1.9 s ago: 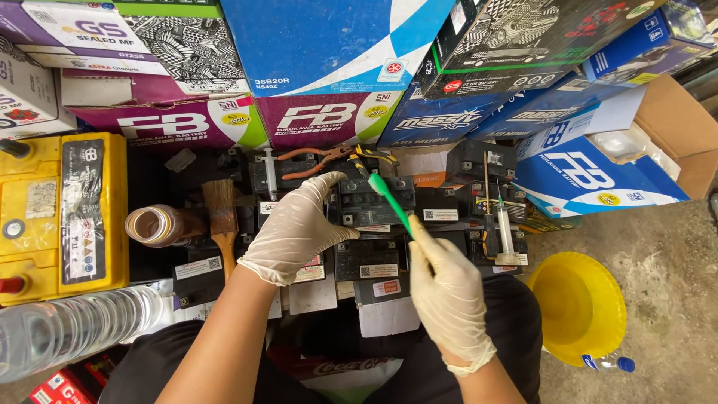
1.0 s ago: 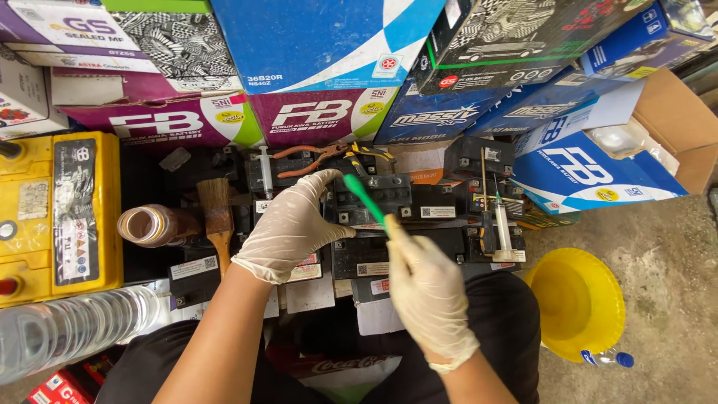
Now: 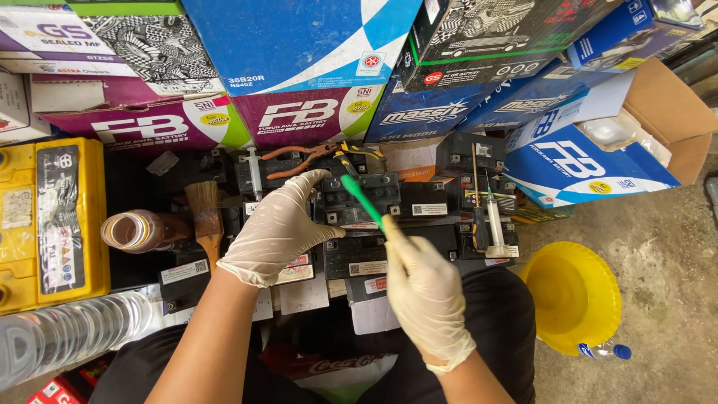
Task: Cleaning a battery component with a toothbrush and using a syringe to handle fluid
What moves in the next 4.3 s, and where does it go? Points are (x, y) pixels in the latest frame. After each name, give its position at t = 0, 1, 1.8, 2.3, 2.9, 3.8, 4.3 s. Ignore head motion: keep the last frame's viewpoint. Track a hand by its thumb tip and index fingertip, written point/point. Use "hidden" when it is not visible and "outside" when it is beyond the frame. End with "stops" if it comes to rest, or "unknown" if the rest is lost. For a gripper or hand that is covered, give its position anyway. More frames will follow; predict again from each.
green toothbrush: (368, 205) (400, 197) (414, 204) (369, 236) (364, 236) (373, 248) (364, 251)
left hand: (341, 238)/(326, 172) (341, 236)/(327, 172) (341, 237)/(327, 173) (341, 232)/(327, 173) (345, 233)/(331, 172) (363, 234)/(328, 182) (360, 231)/(328, 184)
right hand: (389, 248)/(386, 215) (419, 240)/(417, 208) (441, 243)/(430, 209) (398, 275)/(391, 244) (395, 277)/(384, 247) (388, 294)/(388, 264) (393, 280)/(386, 261)

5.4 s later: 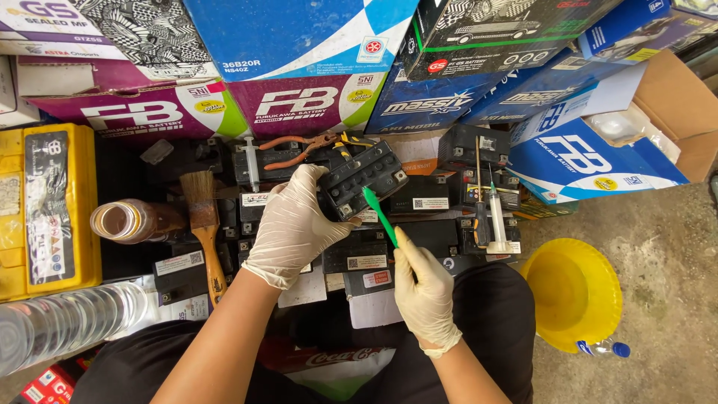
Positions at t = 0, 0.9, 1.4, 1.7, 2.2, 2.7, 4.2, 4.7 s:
green toothbrush: (384, 220) (398, 210) (416, 197) (418, 191) (374, 209) (359, 197) (357, 199) (356, 213)
right hand: (399, 254)/(399, 231) (417, 250)/(416, 218) (433, 235)/(434, 207) (440, 228)/(437, 200) (398, 248)/(390, 219) (385, 235)/(374, 208) (381, 233)/(374, 204) (381, 248)/(374, 215)

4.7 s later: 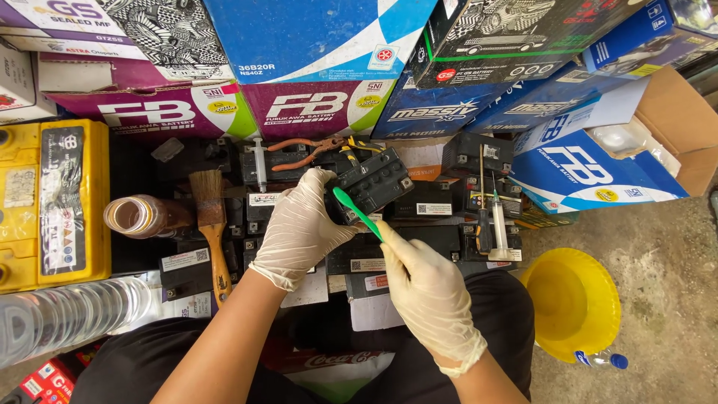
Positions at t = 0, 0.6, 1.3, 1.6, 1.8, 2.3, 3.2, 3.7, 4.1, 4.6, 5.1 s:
green toothbrush: (361, 215) (364, 222) (390, 232) (384, 228) (382, 239) (374, 241) (404, 228) (378, 222) (386, 207) (376, 210) (391, 199)
left hand: (371, 227)/(333, 177) (374, 227)/(334, 178) (365, 223)/(334, 176) (367, 223)/(331, 176) (369, 226)/(334, 179) (359, 227)/(333, 176) (364, 229)/(329, 151) (371, 217)/(338, 148) (374, 213)/(335, 155) (367, 217)/(328, 163) (366, 215)/(326, 163)
right hand: (385, 251)/(379, 218) (388, 260)/(384, 228) (410, 268)/(409, 243) (400, 265)/(399, 237) (400, 278)/(402, 250) (420, 259)/(400, 243) (417, 255)/(414, 238) (387, 247)/(388, 228) (393, 240)/(395, 221) (385, 242)/(385, 224) (398, 232)/(399, 210)

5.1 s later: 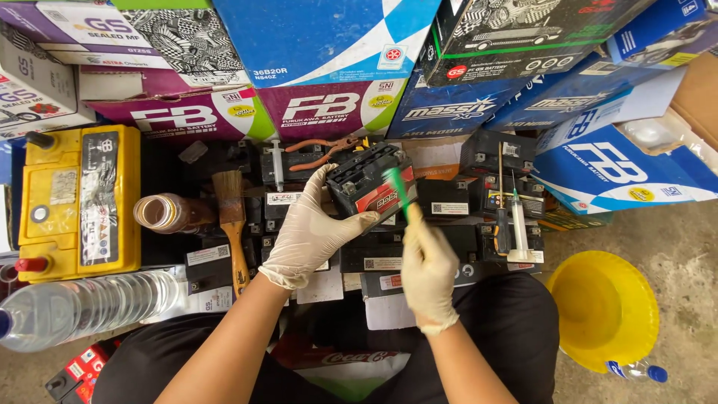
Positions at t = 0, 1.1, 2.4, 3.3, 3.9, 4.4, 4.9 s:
green toothbrush: (403, 198) (405, 196) (377, 218) (418, 186) (425, 207) (396, 192) (397, 185)
small black battery with red label: (371, 183) (370, 185) (374, 186) (372, 184) (370, 181) (370, 198) (373, 198)
left hand: (376, 213)/(338, 163) (376, 213)/(340, 163) (373, 215)/(343, 163) (378, 212)/(340, 166) (372, 214)/(338, 150) (380, 231)/(360, 158) (384, 229)/(361, 159)
right hand: (409, 230)/(410, 209) (410, 226)/(412, 206) (392, 249)/(389, 233) (420, 216)/(424, 196) (437, 242)/(440, 218) (421, 228)/(414, 197) (424, 229)/(412, 194)

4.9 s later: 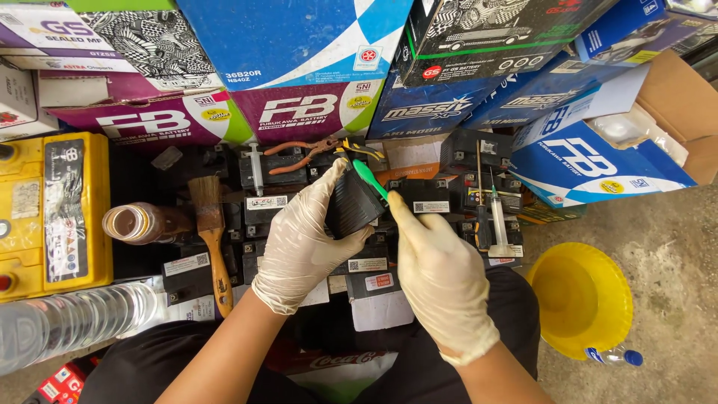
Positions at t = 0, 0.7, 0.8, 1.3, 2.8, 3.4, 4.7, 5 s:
green toothbrush: (378, 186) (375, 183) (387, 212) (379, 201) (369, 238) (365, 229) (365, 195) (367, 195)
left hand: (367, 230)/(340, 161) (367, 225)/(338, 153) (369, 227)/(337, 151) (374, 231)/(349, 147) (377, 235)/(322, 152) (375, 236)/(308, 145) (375, 235)/(303, 145) (375, 235)/(302, 146)
right hand: (406, 229)/(392, 195) (399, 226)/(389, 190) (413, 255)/(402, 218) (405, 247)/(394, 209) (394, 278)/(384, 247) (391, 274)/(380, 236) (385, 230)/(377, 196) (387, 232)/(380, 198)

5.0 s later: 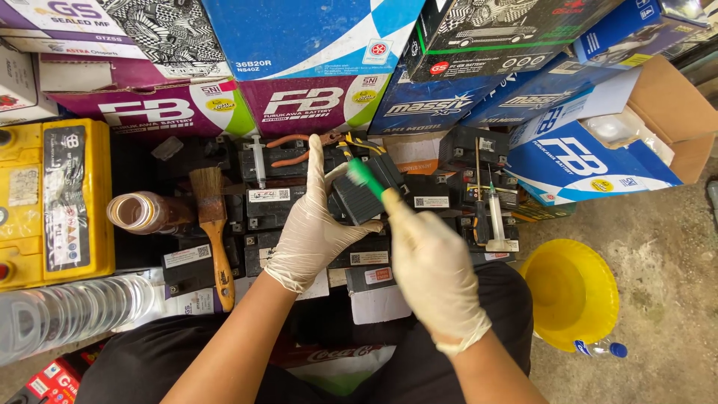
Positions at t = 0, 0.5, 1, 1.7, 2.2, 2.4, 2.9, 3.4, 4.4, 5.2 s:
green toothbrush: (375, 186) (382, 213) (375, 210) (393, 219) (386, 222) (400, 185) (408, 195) (418, 211) (378, 235) (432, 224)
small black battery with red label: (367, 189) (367, 189) (369, 188) (368, 190) (368, 190) (366, 189) (367, 189) (367, 189) (372, 188) (387, 185)
left hand: (381, 226)/(310, 137) (381, 228)/(311, 136) (381, 226)/(315, 136) (383, 229)/(322, 135) (383, 231)/(324, 135) (382, 228)/(325, 135) (381, 229)/(326, 136) (380, 228)/(332, 138) (380, 225)/(357, 154) (406, 227)/(381, 131)
right hand: (394, 223)/(387, 189) (400, 252)/(397, 217) (397, 251)/(389, 213) (411, 259)/(410, 226) (402, 256)/(402, 230) (411, 224)/(412, 192) (422, 236)/(423, 204) (429, 251)/(434, 219) (389, 259)/(393, 243) (433, 256)/(441, 232)

